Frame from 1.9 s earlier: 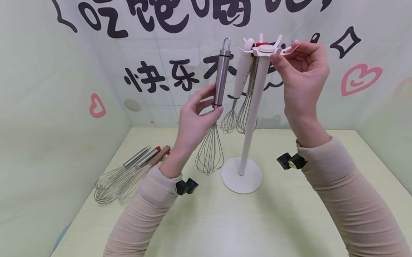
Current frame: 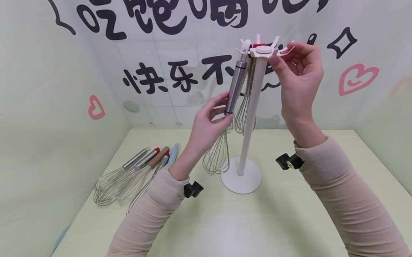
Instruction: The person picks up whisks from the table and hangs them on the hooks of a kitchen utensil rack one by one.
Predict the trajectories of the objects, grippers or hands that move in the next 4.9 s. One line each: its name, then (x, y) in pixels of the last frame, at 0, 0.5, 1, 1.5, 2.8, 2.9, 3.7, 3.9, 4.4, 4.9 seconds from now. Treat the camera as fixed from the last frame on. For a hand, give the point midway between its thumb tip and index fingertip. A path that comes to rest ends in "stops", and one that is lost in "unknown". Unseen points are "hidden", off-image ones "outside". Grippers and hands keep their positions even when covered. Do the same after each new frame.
steel whisk with loop handle: (229, 116) (237, 114) (237, 113) (236, 111) stops
left hand: (225, 104) (230, 109) (230, 112) (229, 112) (201, 115) (199, 117) (188, 128) (185, 129) (178, 135) (175, 140)
right hand: (274, 51) (283, 46) (284, 45) (280, 44) (279, 44) (279, 44) (280, 45) stops

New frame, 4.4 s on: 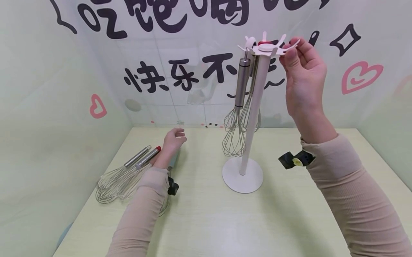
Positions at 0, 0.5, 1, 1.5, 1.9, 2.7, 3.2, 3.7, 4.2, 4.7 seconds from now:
whisk with light blue handle: (171, 168) (171, 168) (171, 168) (171, 168) (169, 170) (170, 169) (173, 167) (176, 161) (179, 154) (182, 146)
left hand: (179, 133) (176, 139) (170, 145) (169, 147) (170, 148) (174, 151) (176, 148) (179, 142) (180, 134) (180, 126)

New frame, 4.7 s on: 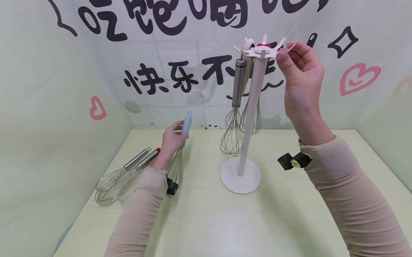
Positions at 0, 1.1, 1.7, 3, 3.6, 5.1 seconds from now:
whisk with light blue handle: (182, 146) (189, 129) (196, 120) (213, 110) (215, 108) (222, 104)
left hand: (180, 128) (186, 106) (192, 94) (209, 84) (213, 81) (220, 78)
right hand: (275, 50) (271, 52) (267, 52) (277, 46) (275, 45) (269, 47)

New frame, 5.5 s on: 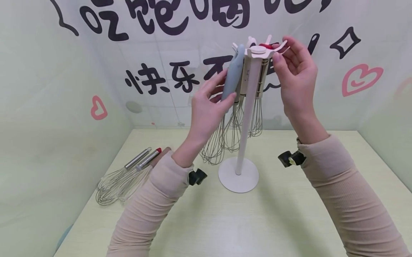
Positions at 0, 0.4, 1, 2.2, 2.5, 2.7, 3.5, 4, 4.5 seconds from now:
whisk with light blue handle: (226, 106) (230, 107) (234, 105) (232, 103) stops
left hand: (226, 82) (228, 86) (230, 93) (211, 98) (204, 101) (201, 103) (186, 115) (175, 122) (169, 129)

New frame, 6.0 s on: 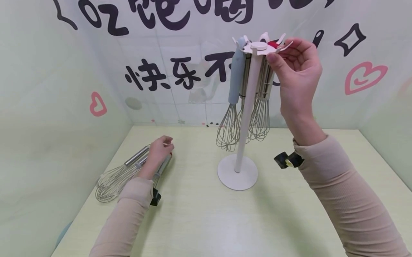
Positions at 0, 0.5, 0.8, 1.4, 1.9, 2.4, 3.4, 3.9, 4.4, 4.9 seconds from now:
left hand: (166, 142) (165, 148) (164, 150) (163, 152) (163, 153) (163, 154) (165, 155) (166, 155) (167, 154) (167, 148)

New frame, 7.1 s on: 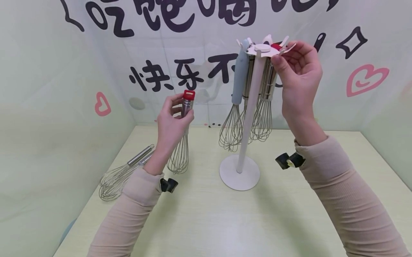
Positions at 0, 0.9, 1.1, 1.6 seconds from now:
steel whisk with red cap: (183, 128) (198, 108) (204, 104) (214, 99)
left hand: (183, 103) (197, 74) (204, 69) (215, 66)

